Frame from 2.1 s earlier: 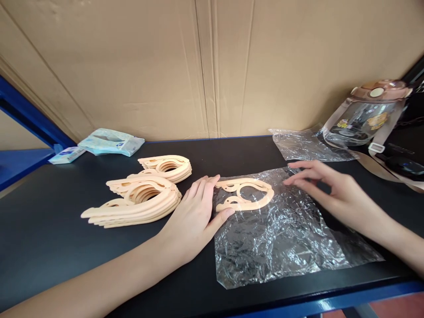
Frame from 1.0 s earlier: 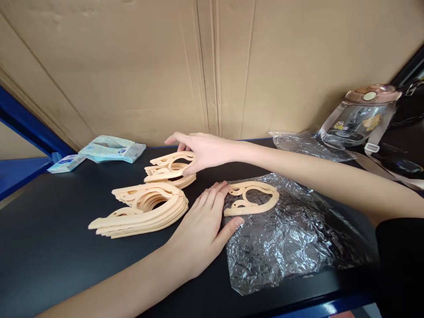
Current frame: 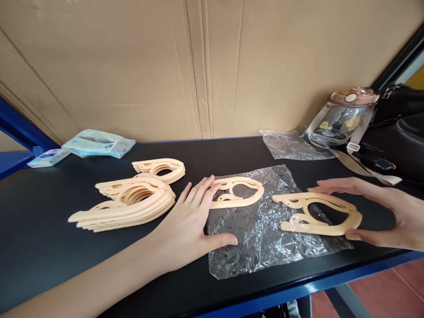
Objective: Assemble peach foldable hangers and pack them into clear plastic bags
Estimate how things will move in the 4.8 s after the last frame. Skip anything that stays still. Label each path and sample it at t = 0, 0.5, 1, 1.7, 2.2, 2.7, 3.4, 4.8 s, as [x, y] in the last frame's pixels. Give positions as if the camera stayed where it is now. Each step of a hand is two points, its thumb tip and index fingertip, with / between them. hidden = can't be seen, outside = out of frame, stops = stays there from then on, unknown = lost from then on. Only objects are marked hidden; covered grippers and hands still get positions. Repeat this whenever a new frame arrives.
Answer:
peach foldable hanger: [318, 215] [268, 224] [265, 226] [245, 229] [241, 227] [240, 228] [241, 226] [245, 235]
peach foldable hanger: [160, 168] [160, 168] [160, 168] [160, 168] [160, 168] [157, 168] [328, 174] [243, 193]
left hand: [238, 240]/[221, 187] [239, 253]/[222, 185] [239, 255]/[223, 186] [241, 249]/[224, 187] [231, 219]/[222, 188] [230, 220]/[221, 188] [230, 217]/[220, 184] [217, 207]/[217, 177]
right hand: [337, 223]/[318, 187] [295, 234]/[278, 191] [301, 227]/[295, 215] [311, 205]/[290, 195] [208, 170]/[187, 143] [166, 182]/[140, 151] [333, 184]/[313, 146] [270, 199]/[264, 168]

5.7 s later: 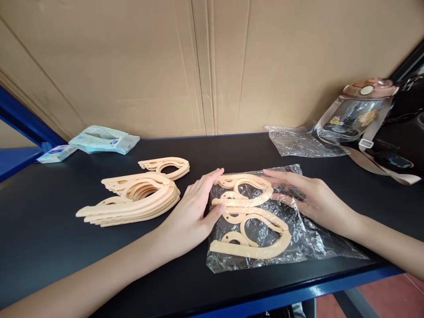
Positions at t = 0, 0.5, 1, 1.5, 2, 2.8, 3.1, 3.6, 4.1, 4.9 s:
peach foldable hanger: [252, 233] [253, 233] [252, 234] [250, 234] [251, 233] [250, 233] [250, 232] [245, 233] [242, 233] hidden
peach foldable hanger: [165, 166] [165, 166] [165, 166] [161, 166] [172, 156] [349, 198] [332, 219] [294, 235] [275, 233] [250, 232]
left hand: [226, 202]/[224, 171] [241, 221]/[231, 178] unknown
right hand: [274, 196]/[262, 172] [277, 191]/[272, 164] [271, 155]/[260, 138] [171, 181]/[152, 153] [181, 167]/[161, 137] [350, 210]/[346, 173] [344, 235]/[326, 191] [325, 245]/[296, 197] [309, 237]/[291, 199] [286, 241]/[268, 197]

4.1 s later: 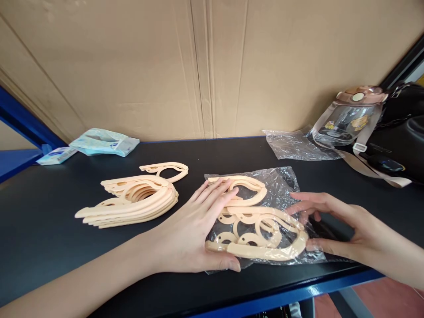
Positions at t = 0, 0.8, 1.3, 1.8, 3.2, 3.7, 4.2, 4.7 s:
peach foldable hanger: [270, 234] [246, 232] stops
peach foldable hanger: [165, 171] [165, 171] [165, 171] [165, 171] [244, 146] [340, 207] [275, 205] [265, 207]
left hand: [242, 274]/[238, 191] [240, 272]/[238, 193] [238, 274]/[237, 192] [240, 268]/[239, 193] [237, 271]/[237, 189] [235, 269]/[237, 187] [237, 267]/[236, 187] [240, 269]/[243, 196]
right hand: [303, 238]/[287, 200] [282, 242]/[264, 199] [280, 232]/[268, 195] [306, 176]/[289, 159] [250, 158]/[240, 126] [348, 216]/[336, 181] [295, 224]/[282, 183] [294, 214]/[284, 172]

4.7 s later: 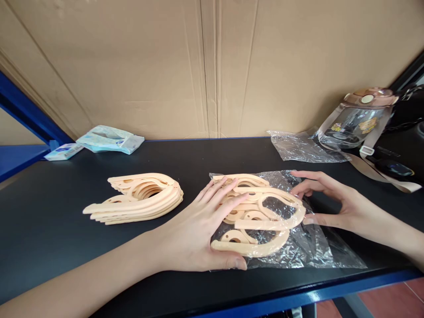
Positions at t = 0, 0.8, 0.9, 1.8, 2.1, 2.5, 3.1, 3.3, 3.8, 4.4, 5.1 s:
clear plastic bag: [273, 223] [272, 221] [272, 221] [283, 223] [267, 217] [249, 211] [249, 205] [248, 204] [250, 202] [251, 202] [220, 145]
peach foldable hanger: [242, 185] [242, 185] [242, 185] [242, 185] [242, 185] [242, 185] [245, 175] [245, 174] [244, 174] [244, 175] hidden
peach foldable hanger: [252, 237] [252, 236] [253, 236] hidden hidden [242, 227] [250, 220] [251, 219] [255, 221] [260, 224] hidden
peach foldable hanger: [270, 208] [246, 205] [246, 204] [247, 198] [247, 198] [246, 199] [245, 196] [245, 195] [245, 191] [244, 191] [217, 140]
left hand: [246, 270]/[249, 197] [245, 242]/[248, 195] [245, 244]/[249, 195] [304, 316]/[296, 236] [302, 302]/[296, 233] [300, 268]/[347, 255] [273, 254]/[268, 260] [267, 253]/[268, 255] [263, 234]/[281, 228] [265, 239]/[272, 211] [227, 157]/[231, 150]
right hand: [301, 216]/[291, 174] [279, 210]/[269, 177] [281, 209]/[272, 175] [292, 168]/[291, 172] [264, 169]/[265, 173] [258, 172]/[254, 167] [262, 167]/[260, 163] [262, 168]/[264, 168] [257, 178]/[259, 176] [256, 188]/[256, 177] [268, 167]/[261, 162]

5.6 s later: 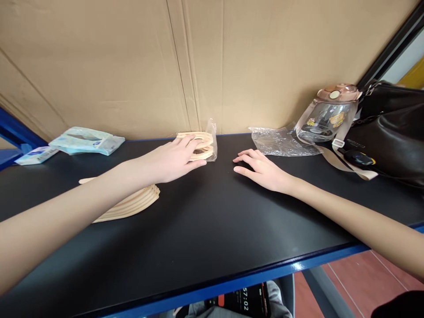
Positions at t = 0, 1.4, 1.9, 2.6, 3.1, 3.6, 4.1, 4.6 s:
clear plastic bag: [282, 142] [271, 141] [242, 219] [239, 213] [231, 217] [227, 219] [231, 215] [235, 210]
peach foldable hanger: [126, 190] [125, 182] [125, 163] stops
stack of peach hangers: [127, 201] [124, 191] [126, 169] stops
left hand: [205, 158]/[206, 142] [130, 194]/[140, 158] [185, 182]/[185, 140] [206, 227]/[211, 181] unknown
right hand: [235, 169]/[234, 165] [270, 147]/[270, 147] [259, 225]/[267, 241] [252, 185]/[272, 192] [238, 228]/[215, 196] [234, 251]/[205, 203] [240, 169]/[231, 188] [245, 163]/[250, 179]

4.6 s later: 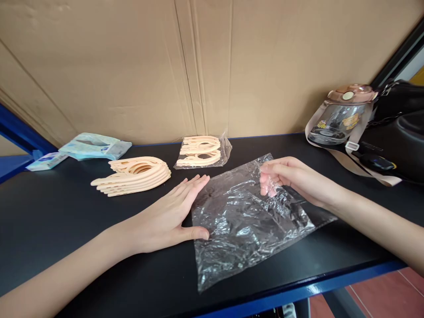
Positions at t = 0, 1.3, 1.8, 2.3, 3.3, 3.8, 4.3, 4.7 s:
clear plastic bag: [250, 221] [229, 223] stops
peach foldable hanger: [134, 170] [183, 168] [259, 170] [294, 190] [248, 192] [225, 190] [210, 192] [208, 193]
left hand: [210, 233]/[210, 177] [190, 185]/[184, 139] [244, 214]/[237, 136] [196, 200]/[197, 174] [198, 216]/[197, 174] [199, 214]/[197, 174] [198, 207]/[198, 173] [198, 208]/[198, 173]
right hand: [259, 169]/[264, 186] [249, 199]/[250, 177] [269, 189]/[267, 159] [304, 196]/[294, 176] [263, 204]/[251, 184] [248, 196]/[244, 174] [243, 196]/[237, 177] [245, 196]/[234, 178]

